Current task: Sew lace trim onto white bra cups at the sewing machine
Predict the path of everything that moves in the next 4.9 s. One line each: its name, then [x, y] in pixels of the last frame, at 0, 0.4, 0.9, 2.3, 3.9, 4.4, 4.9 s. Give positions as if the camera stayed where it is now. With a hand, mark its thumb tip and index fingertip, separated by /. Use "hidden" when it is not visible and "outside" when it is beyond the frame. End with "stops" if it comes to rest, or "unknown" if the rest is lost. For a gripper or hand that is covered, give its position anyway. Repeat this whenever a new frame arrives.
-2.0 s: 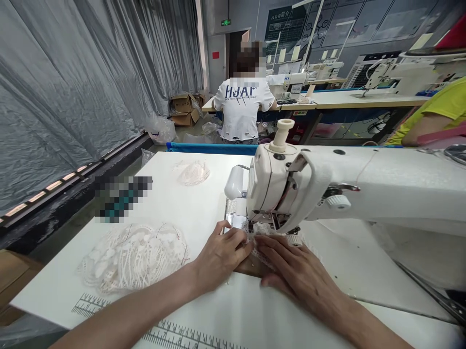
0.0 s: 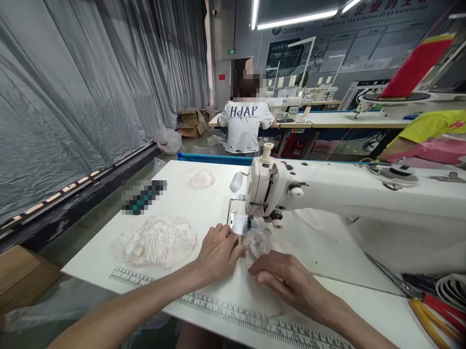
white lace-trimmed bra cup: [258, 254] [263, 283] outside outside hidden hidden outside
white lace-trimmed bra cup: [160, 241] [160, 241] [160, 241] [160, 241] [160, 241] [173, 245] [221, 341]
left hand: [243, 243]/[239, 244] [244, 263]/[242, 264] outside outside unknown
right hand: [259, 268]/[256, 273] [258, 247]/[261, 249] outside outside unknown

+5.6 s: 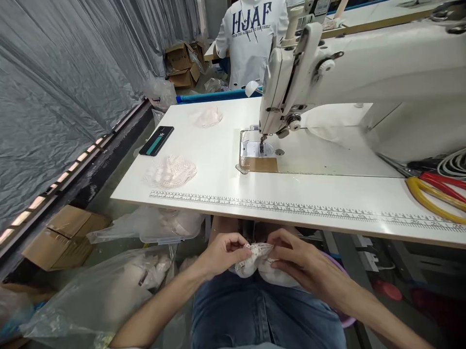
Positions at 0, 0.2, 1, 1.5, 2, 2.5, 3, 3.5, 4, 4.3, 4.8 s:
white lace-trimmed bra cup: [250, 260] [240, 244] [260, 266] [267, 264] [258, 260] [250, 270] [249, 273] [251, 272] [254, 272] [246, 275] [254, 275]
left hand: [257, 251]/[249, 254] [241, 234]/[238, 238] [256, 236]/[249, 260] [260, 259]/[261, 254] [251, 260]/[255, 257] [252, 262]/[254, 267] [249, 263]/[250, 270] [240, 275]/[243, 273] [235, 276]/[242, 272] [242, 277]/[245, 274] [249, 274]/[251, 272]
right hand: [275, 259]/[268, 264] [285, 281]/[285, 294] [264, 254]/[258, 244] [266, 248]/[271, 253] [259, 257]/[266, 260] [264, 257]/[263, 263] [262, 265]/[262, 270] [267, 266]/[266, 270] [259, 267]/[262, 273] [258, 265]/[258, 272] [260, 271]/[258, 272]

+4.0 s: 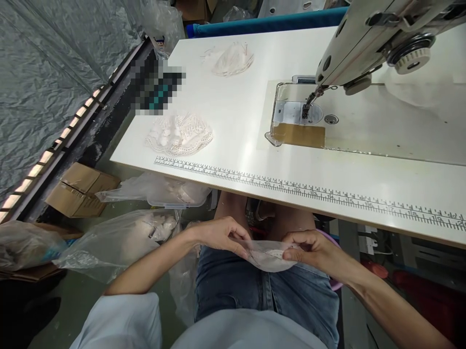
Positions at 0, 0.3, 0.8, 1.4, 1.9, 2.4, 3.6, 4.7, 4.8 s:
white lace-trimmed bra cup: [270, 256] [261, 257] [272, 259] [271, 257] [265, 253] [265, 252] [261, 254] stops
left hand: [250, 260]/[257, 254] [258, 261]/[259, 256] [268, 261]/[268, 257] [267, 264]/[269, 256] [264, 259]/[259, 253] [265, 255]/[257, 253] [258, 258]/[252, 256] [253, 249]/[254, 253] [253, 247]/[254, 252]
right hand: [280, 254]/[280, 258] [280, 253]/[276, 257] [282, 260]/[277, 258] [273, 259]/[273, 263] [272, 254]/[275, 262] [271, 255]/[269, 257] [270, 253]/[268, 259] [271, 254]/[273, 259] [271, 254]/[273, 259]

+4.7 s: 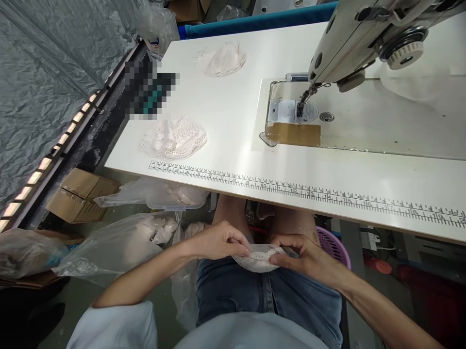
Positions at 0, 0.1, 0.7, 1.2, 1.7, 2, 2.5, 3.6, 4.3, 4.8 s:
left hand: [251, 252]/[252, 256] [250, 250]/[252, 256] [251, 263]/[255, 261] [251, 254]/[257, 254] [246, 250]/[256, 251] [242, 269]/[255, 251] [244, 267]/[254, 246] [250, 263]/[252, 258] [248, 265]/[251, 257] [243, 260]/[246, 256]
right hand: [269, 257]/[272, 262] [269, 257]/[271, 262] [272, 258]/[273, 264] [273, 254]/[277, 261] [270, 250]/[272, 258] [272, 250]/[271, 257] [273, 253]/[273, 257] [266, 255]/[269, 261] [263, 253]/[264, 256] [262, 259]/[260, 259]

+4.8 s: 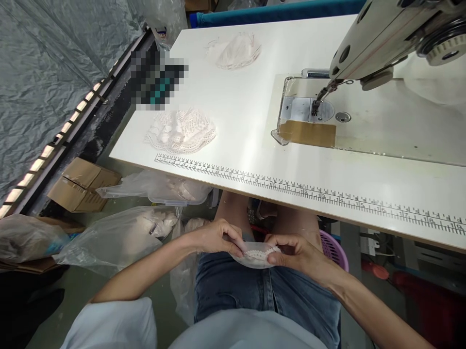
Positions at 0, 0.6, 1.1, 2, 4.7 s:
white lace-trimmed bra cup: [256, 255] [260, 256] [260, 256] [266, 258] [286, 267]
left hand: [247, 259]/[250, 255] [257, 262]/[252, 258] [263, 272]/[253, 259] [275, 267]/[259, 259] [302, 270]/[292, 262]
right hand: [267, 259]/[264, 259] [270, 261]/[269, 264] [267, 257]/[268, 265] [269, 254]/[270, 262] [376, 314]/[369, 268]

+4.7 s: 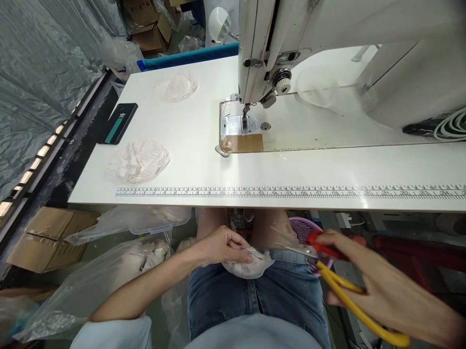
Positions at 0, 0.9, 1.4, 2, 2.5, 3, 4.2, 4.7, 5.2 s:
white lace-trimmed bra cup: [249, 264] [241, 263] [242, 263] [244, 264] [246, 263] [246, 263] [246, 265] [237, 256] [210, 250]
scissors with red and yellow handles: [329, 264] [290, 269] [290, 271] [285, 270] [286, 268] [285, 266] [290, 271] [310, 227] [342, 154]
left hand: [258, 262]/[257, 257] [250, 258]/[249, 257] [250, 259]/[252, 256] [252, 260]/[253, 256] [253, 260]/[253, 259] [255, 260]/[254, 255] [253, 262]/[252, 258] [243, 257]/[244, 250] [216, 242]/[221, 235]
right hand: [324, 282]/[315, 243] [290, 283]/[281, 263] [293, 281]/[285, 268] [283, 277]/[283, 269] [286, 279]/[287, 274] [282, 270]/[286, 268] [287, 281]/[284, 271] unknown

